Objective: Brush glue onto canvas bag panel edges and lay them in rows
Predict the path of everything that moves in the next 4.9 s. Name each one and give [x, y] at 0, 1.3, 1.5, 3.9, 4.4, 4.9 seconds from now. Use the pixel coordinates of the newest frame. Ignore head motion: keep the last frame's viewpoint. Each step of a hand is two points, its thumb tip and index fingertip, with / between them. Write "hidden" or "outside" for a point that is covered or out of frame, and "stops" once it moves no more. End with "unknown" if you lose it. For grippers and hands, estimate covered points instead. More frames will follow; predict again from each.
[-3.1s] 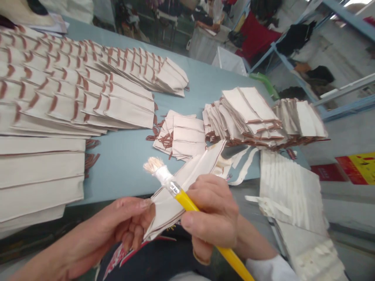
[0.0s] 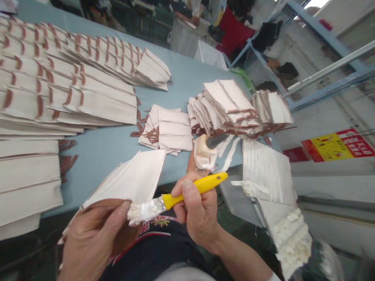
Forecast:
yellow-handled glue brush: [176, 198] [177, 182] [166, 178] [164, 180] [190, 187] [159, 193]
brown-trimmed canvas bag panel: [122, 195] [120, 180] [119, 178] [137, 185] [144, 191] [136, 179]
left hand: [129, 202]/[126, 210] [127, 181]/[132, 186] [126, 181]/[130, 187] [125, 199]/[118, 194] [117, 220]/[113, 189] [133, 182]/[121, 197]
right hand: [183, 178]/[171, 199] [170, 171]/[160, 182] [160, 172]/[153, 180] [159, 187]/[147, 191] [166, 209]/[158, 197] [144, 196]/[134, 200]

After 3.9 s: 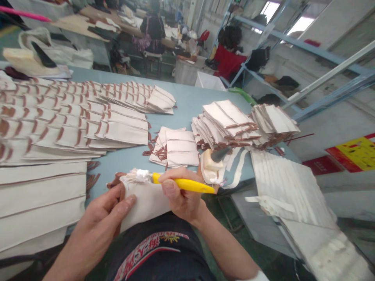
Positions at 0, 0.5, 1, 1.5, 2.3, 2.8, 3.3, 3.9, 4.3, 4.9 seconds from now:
yellow-handled glue brush: [169, 181] [187, 186] [166, 193] [197, 164] [166, 167] [156, 167] [213, 167] [237, 178] [227, 172] [242, 186]
brown-trimmed canvas bag panel: [149, 199] [156, 206] [149, 193] [165, 186] [62, 202] [59, 197] stops
brown-trimmed canvas bag panel: [182, 148] [182, 148] [182, 148] [182, 148] [182, 148] [182, 148] [182, 148] [180, 145] [162, 164] [158, 162]
left hand: [141, 202]/[135, 199] [135, 217]/[132, 194] [147, 188]/[137, 202] [135, 187]/[128, 200] outside/[4, 239] unknown
right hand: [165, 185]/[158, 189] [170, 200]/[165, 193] [156, 193]/[149, 197] [195, 157]/[192, 163] [159, 159]/[167, 164] [152, 156]/[155, 167] [220, 158]/[212, 167] [244, 170]/[235, 179] [233, 163]/[223, 173] [249, 177]/[239, 186]

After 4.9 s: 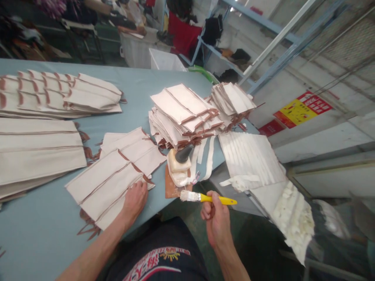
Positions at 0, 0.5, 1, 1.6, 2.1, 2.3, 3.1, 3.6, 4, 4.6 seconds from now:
yellow-handled glue brush: [208, 199] [178, 195] [118, 239] [113, 246] [88, 263] [95, 252] [74, 260] outside [73, 275] hidden
brown-trimmed canvas bag panel: [109, 188] [110, 212] [68, 246] [76, 261] outside outside outside outside outside outside
left hand: [152, 190]/[149, 184] [101, 209]/[100, 214] [70, 261]/[73, 261] [24, 272]/[31, 251] outside outside outside outside outside outside
right hand: [212, 189]/[206, 195] [173, 195]/[165, 193] [87, 265]/[82, 254] [103, 255]/[87, 266] [68, 277]/outside [70, 277]/[62, 279] outside/[36, 260] outside outside/[52, 260] unknown

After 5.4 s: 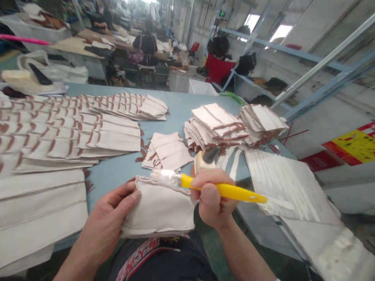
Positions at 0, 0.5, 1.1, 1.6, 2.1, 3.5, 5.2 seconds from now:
yellow-handled glue brush: [205, 186] [179, 201] [181, 201] [181, 201] [195, 209] [173, 195] [174, 218]
brown-trimmed canvas bag panel: [159, 209] [155, 217] [155, 221] [155, 221] [145, 197] [145, 193] [150, 218]
left hand: [148, 196]/[140, 193] [154, 202]/[149, 191] [153, 206]/[152, 193] [154, 210]/[155, 199] [137, 215]/[139, 230] [130, 217]/[137, 224] [137, 213]/[137, 213]
right hand: [193, 182]/[179, 183] [167, 202]/[162, 205] [173, 200]/[165, 204] [170, 204]/[163, 208] [183, 217]/[175, 219] [168, 186]/[164, 200] [167, 224]/[156, 223]

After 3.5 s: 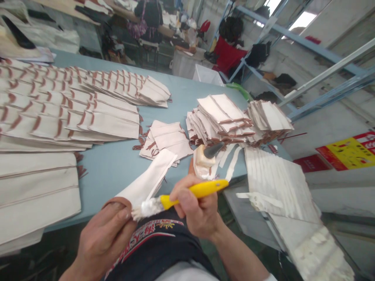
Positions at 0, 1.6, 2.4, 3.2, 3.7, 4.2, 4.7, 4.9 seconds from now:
yellow-handled glue brush: [179, 198] [182, 229] [177, 170] [215, 204] [167, 264] [183, 252] [179, 226] [189, 181]
brown-trimmed canvas bag panel: [144, 187] [148, 218] [145, 207] [148, 218] [130, 201] [136, 197] [135, 196] [141, 199]
left hand: [126, 213]/[133, 221] [135, 213]/[134, 210] [116, 207]/[139, 205] [134, 225]/[136, 237] [128, 226]/[131, 232] [123, 226]/[133, 219] [125, 218]/[134, 218] [130, 206]/[135, 210]
right hand: [174, 189]/[167, 202] [174, 240]/[158, 231] [172, 166]/[161, 165] [206, 195]/[191, 196] outside [162, 260]/[150, 263] [166, 216]/[156, 225] [195, 172]/[181, 188]

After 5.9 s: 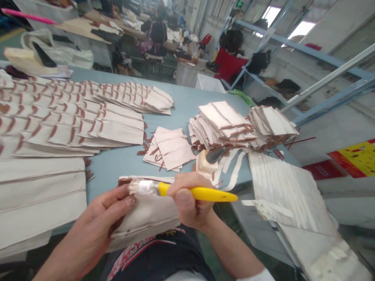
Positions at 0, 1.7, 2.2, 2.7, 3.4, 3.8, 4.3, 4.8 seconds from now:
yellow-handled glue brush: [182, 191] [177, 229] [182, 180] [184, 156] [199, 198] [165, 245] [182, 242] [191, 189]
brown-trimmed canvas bag panel: [149, 214] [119, 194] [142, 194] [157, 197] [140, 215] [144, 209] [148, 201] [143, 196]
left hand: [141, 197]/[148, 189] [124, 215]/[128, 216] [126, 215]/[135, 208] [129, 198]/[139, 197] [132, 225]/[139, 215] unknown
right hand: [176, 183]/[166, 189] [164, 223]/[155, 231] unknown

